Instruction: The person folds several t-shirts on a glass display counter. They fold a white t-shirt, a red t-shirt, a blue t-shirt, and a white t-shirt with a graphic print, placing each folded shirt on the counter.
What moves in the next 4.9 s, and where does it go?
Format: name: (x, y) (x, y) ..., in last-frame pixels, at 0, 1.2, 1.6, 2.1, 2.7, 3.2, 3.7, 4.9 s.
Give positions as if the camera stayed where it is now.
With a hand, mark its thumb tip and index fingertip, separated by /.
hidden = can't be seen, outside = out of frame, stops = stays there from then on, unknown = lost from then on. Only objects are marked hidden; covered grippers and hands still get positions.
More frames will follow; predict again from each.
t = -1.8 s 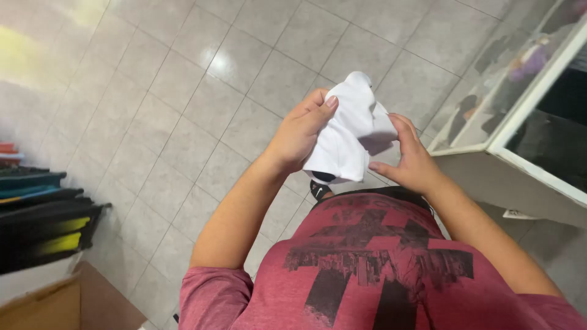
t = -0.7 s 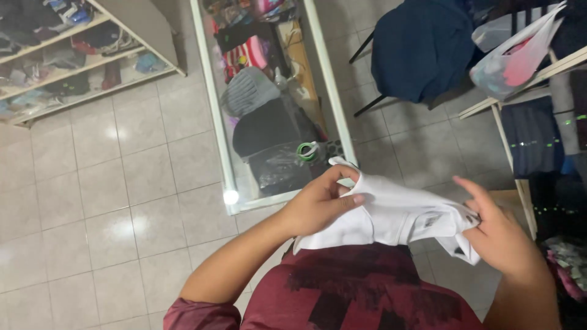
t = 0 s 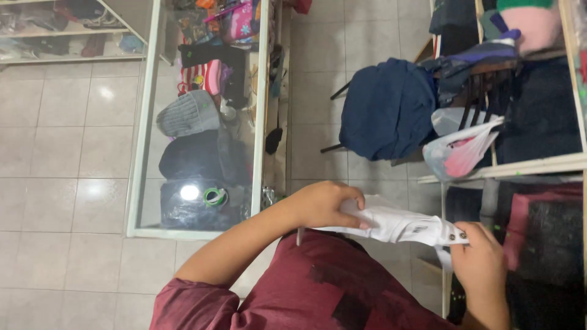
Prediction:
white baby shirt with dark elbow patches: (394, 225) (203, 64) (216, 94) (217, 83) (203, 77) (210, 79) (198, 67) (207, 81)
left hand: (364, 228)/(360, 211) (250, 121)/(247, 120) (273, 128)/(269, 131) (276, 111)/(278, 113) (218, 101)/(217, 102) (206, 127)/(205, 127) (200, 100)/(194, 111) (228, 127)/(217, 124)
right hand: (457, 236)/(455, 227) (215, 76)/(187, 68) (241, 86)/(218, 90) (248, 64)/(236, 56) (246, 45)/(243, 46) (244, 46)/(235, 49) (213, 63)/(209, 70) (227, 49)/(219, 43)

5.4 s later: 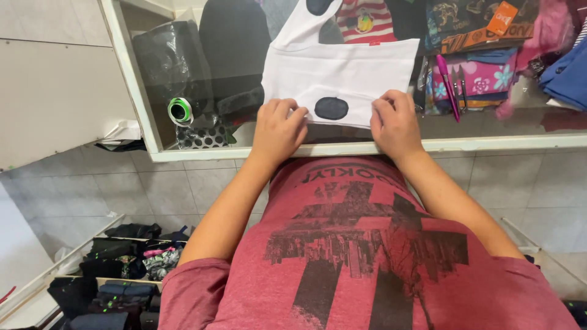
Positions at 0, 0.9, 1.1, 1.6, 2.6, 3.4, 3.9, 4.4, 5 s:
white baby shirt with dark elbow patches: (339, 81) (337, 84) (334, 88) (330, 93) (332, 90) (330, 99) (331, 99) (345, 97) (334, 95)
left hand: (305, 120)/(305, 113) (299, 16)/(291, 19) (291, 27)/(286, 21) (280, 103)/(284, 92) (294, 111)/(284, 78) (277, 110)/(278, 82) (278, 93)/(284, 72) (298, 77)/(291, 58) (390, 141)/(399, 115)
right hand: (375, 108)/(375, 105) (404, 63)/(403, 59) (404, 70)/(397, 65) (398, 81)/(396, 79) (323, 111)/(325, 71) (316, 133)/(320, 120) (341, 124)/(345, 115) (378, 95)/(383, 89) (397, 97)/(385, 82)

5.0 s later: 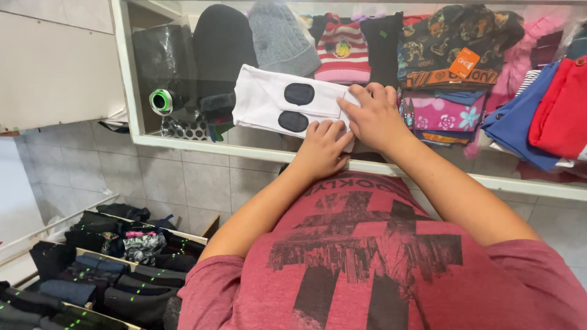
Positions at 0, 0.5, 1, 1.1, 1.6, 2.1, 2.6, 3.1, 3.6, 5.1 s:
white baby shirt with dark elbow patches: (295, 105) (296, 107) (291, 122) (289, 124) (281, 114) (277, 114) (272, 110) (284, 103) (277, 134) (240, 106)
left hand: (345, 156)/(353, 133) (326, 146)/(330, 137) (297, 156)/(306, 151) (287, 154)/(294, 149) (259, 132)/(263, 121) (241, 126)/(235, 105) (246, 122)/(237, 113) (245, 123)/(252, 116) (245, 128)/(249, 100) (216, 89)/(211, 80)
right hand: (351, 117)/(339, 101) (368, 131)/(343, 106) (344, 150)/(332, 141) (337, 148)/(319, 134) (289, 113)/(284, 94) (284, 98)/(297, 84) (266, 111)/(281, 98) (267, 131)/(265, 116) (280, 150)/(275, 138) (262, 123)/(267, 99)

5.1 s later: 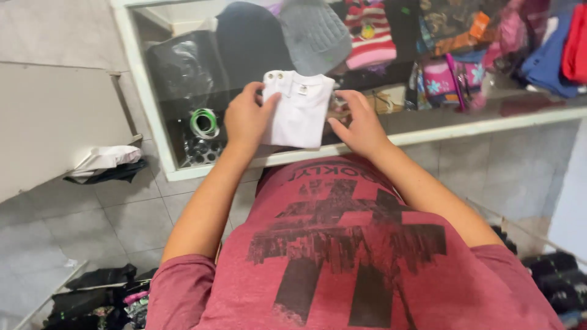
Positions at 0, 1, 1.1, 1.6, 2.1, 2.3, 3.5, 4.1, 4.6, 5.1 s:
red baby shirt: (575, 48) outside outside (566, 82) (586, 95) (578, 97) (494, 131) (443, 147) (404, 150) (405, 131)
magenta pen: (456, 82) (456, 82) (456, 82) (456, 82) (456, 82) (456, 82) (456, 82) (418, 91) (433, 78) (462, 90)
black thread snips: (464, 84) (464, 84) (464, 84) (464, 84) (464, 84) (464, 84) (464, 84) (440, 70) (427, 79) (364, 75)
left hand: (277, 96)/(262, 88) (431, 117)/(432, 106) (446, 120)/(444, 112) (566, 101)/(553, 84) outside outside (544, 151)/(536, 152) (450, 187)/(443, 180) (405, 177)/(400, 173) (416, 147)/(411, 145)
right hand: (333, 121)/(338, 93) outside outside outside (576, 117)/outside (576, 115)/outside (499, 119)/(474, 105) (419, 89)/(435, 73) (429, 88)/(443, 78) (462, 98)/(472, 98)

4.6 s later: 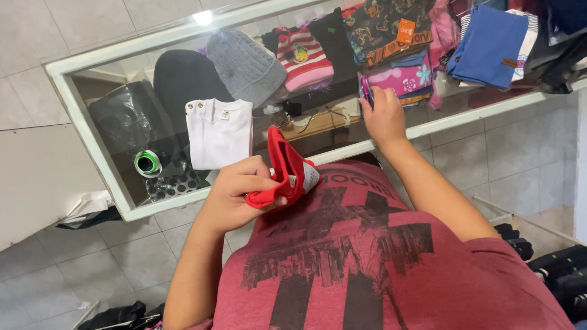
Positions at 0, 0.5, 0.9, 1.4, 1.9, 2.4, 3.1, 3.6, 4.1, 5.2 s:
red baby shirt: (286, 172) (291, 154) (289, 158) (242, 222) (252, 223) (352, 170) (405, 85) (366, 90) (373, 89) (369, 98)
magenta pen: (366, 90) (401, 96) (415, 53) (168, 126) (153, 138) stops
black thread snips: (361, 92) (297, 97) (240, 103) (160, 110) (141, 134) stops
left hand: (286, 199)/(283, 195) (296, 168)/(292, 167) (309, 192)/(319, 183) (278, 241)/(275, 232) (281, 240)/(277, 231) (374, 206)/(389, 203) (331, 89)/(342, 73) (368, 123)/(357, 103) (333, 126)/(324, 107) (369, 106)/(355, 89)
right hand: (361, 100)/(372, 89) (400, 104)/(409, 102) (413, 65)/(419, 61) (167, 129)/(160, 125) (191, 129)/(176, 123) (376, 156)/(371, 154) (426, 164)/(411, 144) (405, 124)/(399, 102) (420, 105)/(421, 84) (379, 117)/(388, 86)

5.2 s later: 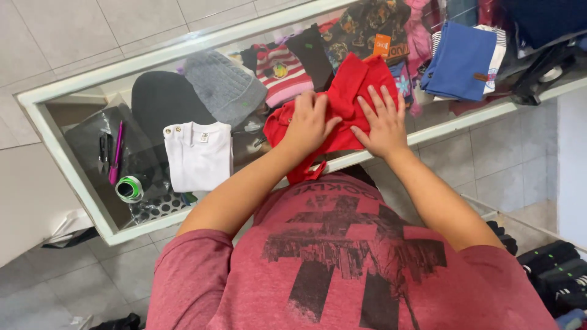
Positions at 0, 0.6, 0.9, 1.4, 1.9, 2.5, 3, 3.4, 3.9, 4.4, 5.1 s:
left hand: (339, 119)/(325, 102) (316, 31)/(315, 25) (307, 102)/(304, 79) (336, 172)/(320, 160) (330, 179)/(312, 168) (321, 184)/(317, 178) (290, 140)/(286, 137) (298, 148)/(293, 138) (295, 146)/(292, 139) (295, 168)/(286, 150) (298, 164)/(290, 152)
right hand: (351, 128)/(358, 97) (355, 129)/(363, 99) (362, 130)/(369, 105) (359, 119)/(358, 88) (391, 155)/(387, 140) (400, 144)/(394, 142) (396, 123)/(394, 114) (393, 132)/(391, 120) (328, 148)/(325, 119) (345, 120)/(344, 103) (364, 127)/(374, 106)

